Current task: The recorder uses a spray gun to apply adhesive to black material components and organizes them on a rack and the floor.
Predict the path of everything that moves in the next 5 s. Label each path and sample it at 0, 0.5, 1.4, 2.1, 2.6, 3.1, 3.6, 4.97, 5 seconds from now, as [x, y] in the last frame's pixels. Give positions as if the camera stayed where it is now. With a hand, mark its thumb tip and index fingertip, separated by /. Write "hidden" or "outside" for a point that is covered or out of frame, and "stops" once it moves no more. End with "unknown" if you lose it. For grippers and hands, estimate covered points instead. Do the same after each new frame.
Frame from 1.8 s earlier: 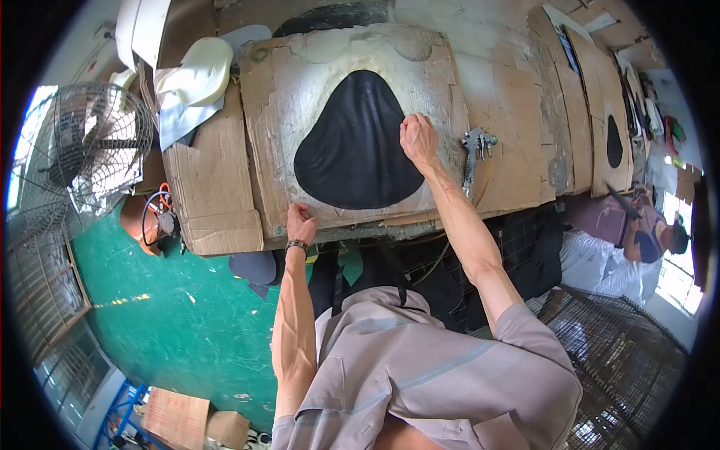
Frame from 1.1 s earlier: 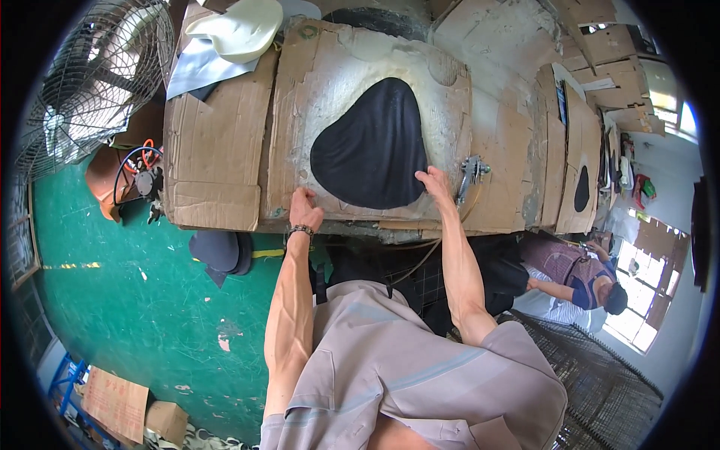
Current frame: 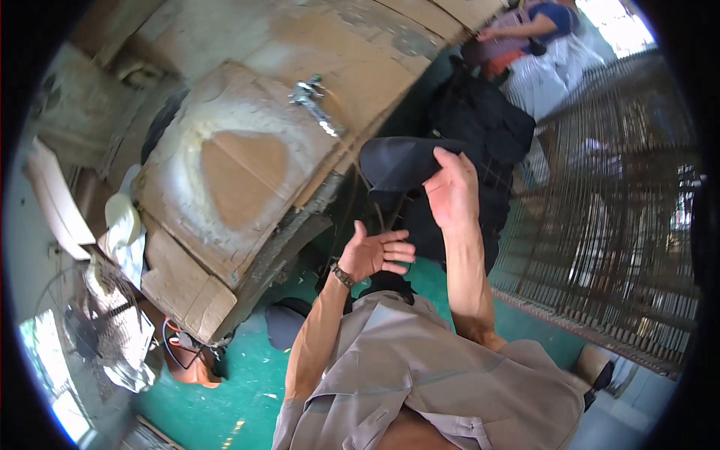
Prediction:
black saddle-shaped fabric piece: [407, 162] [473, 221] [473, 175] [475, 175] [475, 175] [475, 175] hidden hidden hidden
wire grid rack panel: hidden hidden hidden hidden [556, 267] [485, 186] [485, 186] hidden hidden
left hand: [356, 219]/[408, 235] [423, 213]/[432, 214] [443, 167]/[444, 160] [371, 245]/[370, 244] [354, 236]/[352, 234] [319, 277]/[321, 278] [326, 297]/[325, 296] [338, 333]/[338, 331] [336, 332]/[336, 330]
right hand: [441, 148]/[435, 142] [474, 233]/[474, 226] [474, 202]/[474, 196] [512, 246]/[520, 239] [559, 270]/[572, 267] [436, 220]/[446, 210] [423, 225]/[423, 213] [344, 305]/[344, 300] [341, 306]/[340, 302]

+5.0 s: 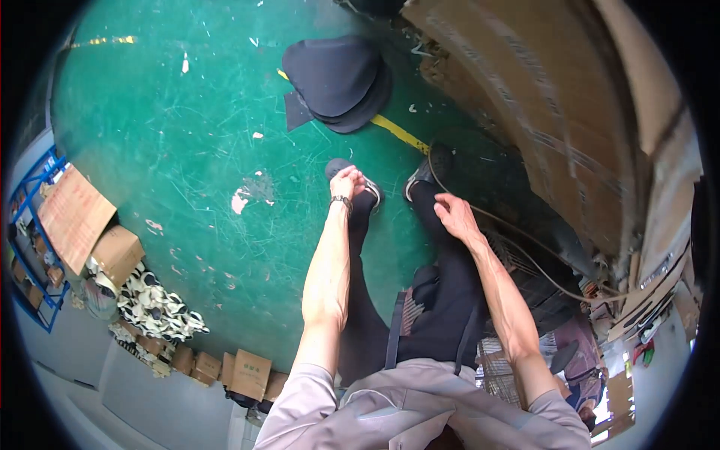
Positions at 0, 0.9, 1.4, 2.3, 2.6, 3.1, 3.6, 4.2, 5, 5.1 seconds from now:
stack of black fabric pieces: [336, 81] [338, 80] [343, 77] [341, 77] [342, 78] [360, 84] [354, 85] [354, 85] [450, 283] [494, 323]
left hand: [355, 169]/[354, 166] [325, 112]/[331, 122] [334, 106]/[330, 112] [333, 108]/[328, 110] [333, 108]/[327, 111] [355, 121]/[337, 131] [346, 120]/[331, 134] [346, 110]/[337, 111] [477, 364]/[465, 316] [514, 404]/[514, 358]
right hand: [438, 206]/[438, 197] [377, 91]/[383, 95] [376, 87]/[384, 97] [373, 85]/[386, 89] [368, 83]/[382, 87] [388, 96]/[402, 97] [385, 99]/[396, 102] [386, 99]/[396, 104] [493, 275]/[476, 261] [531, 319]/[520, 299]

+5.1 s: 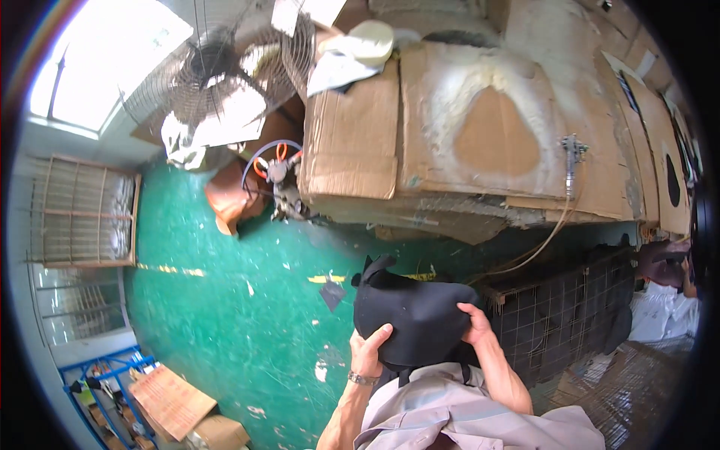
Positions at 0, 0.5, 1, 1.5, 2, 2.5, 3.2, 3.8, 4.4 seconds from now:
stack of black fabric pieces: [413, 318] [491, 260] [514, 67] [484, 123] stops
metal spray gun: [571, 157] [571, 157] [571, 157] [571, 157] [571, 157] [573, 157] [617, 262] [639, 256] [640, 262]
left hand: [389, 327]/[380, 311] [440, 222]/[448, 222] [457, 46]/[464, 54] [451, 123]/[436, 121] [476, 149]/[466, 122] [480, 149]/[473, 124] [432, 159]/[420, 154] [381, 306]/[377, 303] [432, 224]/[432, 187]
right hand: [460, 305]/[448, 302] [550, 260]/[540, 252] [570, 93]/[564, 88] [512, 152]/[512, 154] [554, 154]/[566, 157] [569, 170]/[573, 167] [608, 291]/[621, 245] [629, 273]/[647, 231] [633, 272]/[644, 237]

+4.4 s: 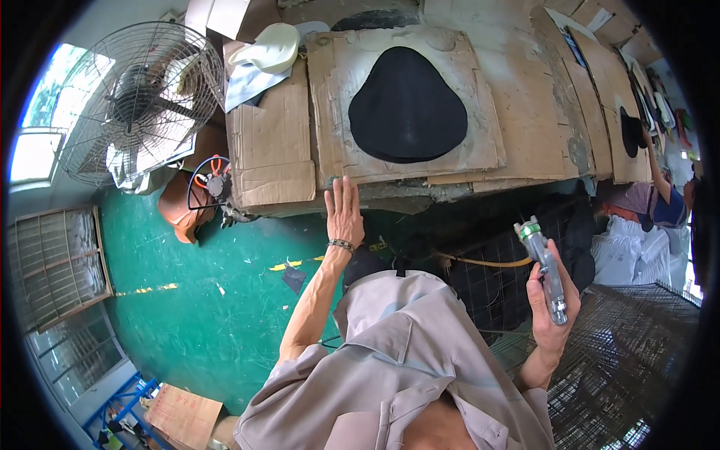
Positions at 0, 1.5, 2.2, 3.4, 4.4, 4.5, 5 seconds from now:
metal spray gun: [543, 268] [535, 292] [500, 287] [506, 343] [514, 365] [521, 359] [527, 306]
black saddle-shaped fabric piece: [406, 107] [406, 107] [406, 107] [502, 135] [508, 337] [508, 337] hidden
left hand: [358, 217]/[352, 186] [339, 247]/[336, 245] [361, 143]/[354, 132] [498, 116]/[505, 110] [462, 271]/[461, 265] [431, 249]/[431, 239] [329, 262]/[331, 257]
right hand: [535, 277]/[551, 244] [533, 305]/[543, 268] [496, 302]/[514, 258] [501, 359]/[532, 335] [503, 376]/[535, 364] [511, 373]/[543, 353] [523, 319]/[546, 284]

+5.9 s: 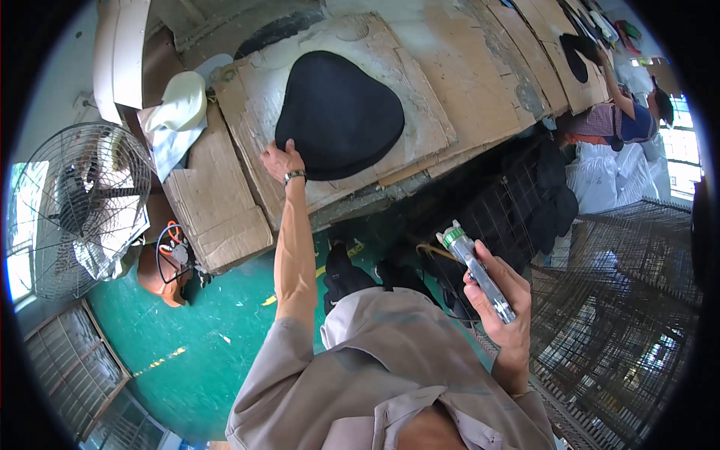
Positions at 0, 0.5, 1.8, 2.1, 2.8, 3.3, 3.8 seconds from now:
metal spray gun: [475, 270] [491, 275] [519, 267] [515, 298] [512, 295] [518, 323] [504, 338]
black saddle-shaped fabric piece: [336, 115] [342, 117] [352, 126] [352, 126] [352, 126] [375, 123] [521, 144]
left hand: [288, 145]/[272, 142] [295, 151]/[282, 145] [309, 277]/[308, 278] [305, 266]/[303, 266] [293, 172]/[286, 168] [304, 162]/[299, 156] [395, 79]/[392, 77]
right hand: [468, 286]/[479, 242] [486, 289]/[493, 246] [511, 278]/[525, 237] [513, 310]/[518, 269] [504, 312]/[517, 272] [513, 334]/[529, 297] [495, 347]/[518, 320]

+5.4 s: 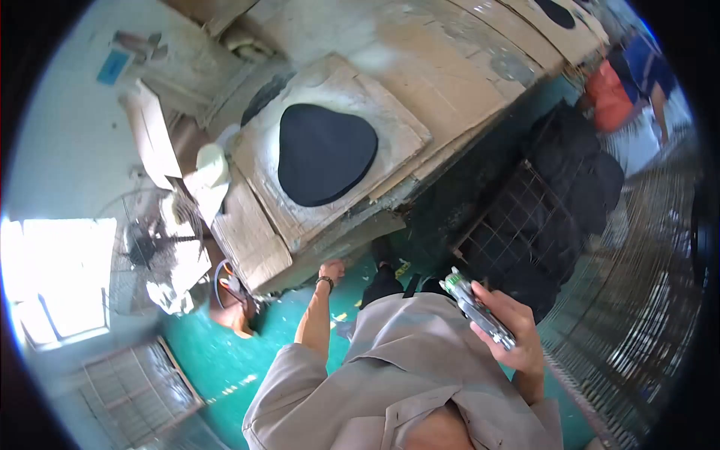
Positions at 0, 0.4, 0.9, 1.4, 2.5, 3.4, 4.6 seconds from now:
metal spray gun: [477, 308] [418, 274] [403, 265] [368, 217] [391, 272] [452, 319] [501, 333]
black saddle-shaped fabric piece: [324, 152] [324, 152] [324, 152] [324, 152] [324, 152] [336, 129] [543, 258]
left hand: [349, 271]/[349, 268] [358, 304]/[359, 301] [346, 278]/[347, 275] [353, 294]/[352, 290] [305, 214]/[300, 211] [317, 127]/[319, 125] [451, 237]/[449, 232]
right hand: [485, 325]/[480, 280] [427, 288]/[410, 245] [406, 281]/[397, 235] [377, 231]/[358, 187] [402, 286]/[383, 240] [451, 335]/[464, 299] [489, 345]/[511, 320]

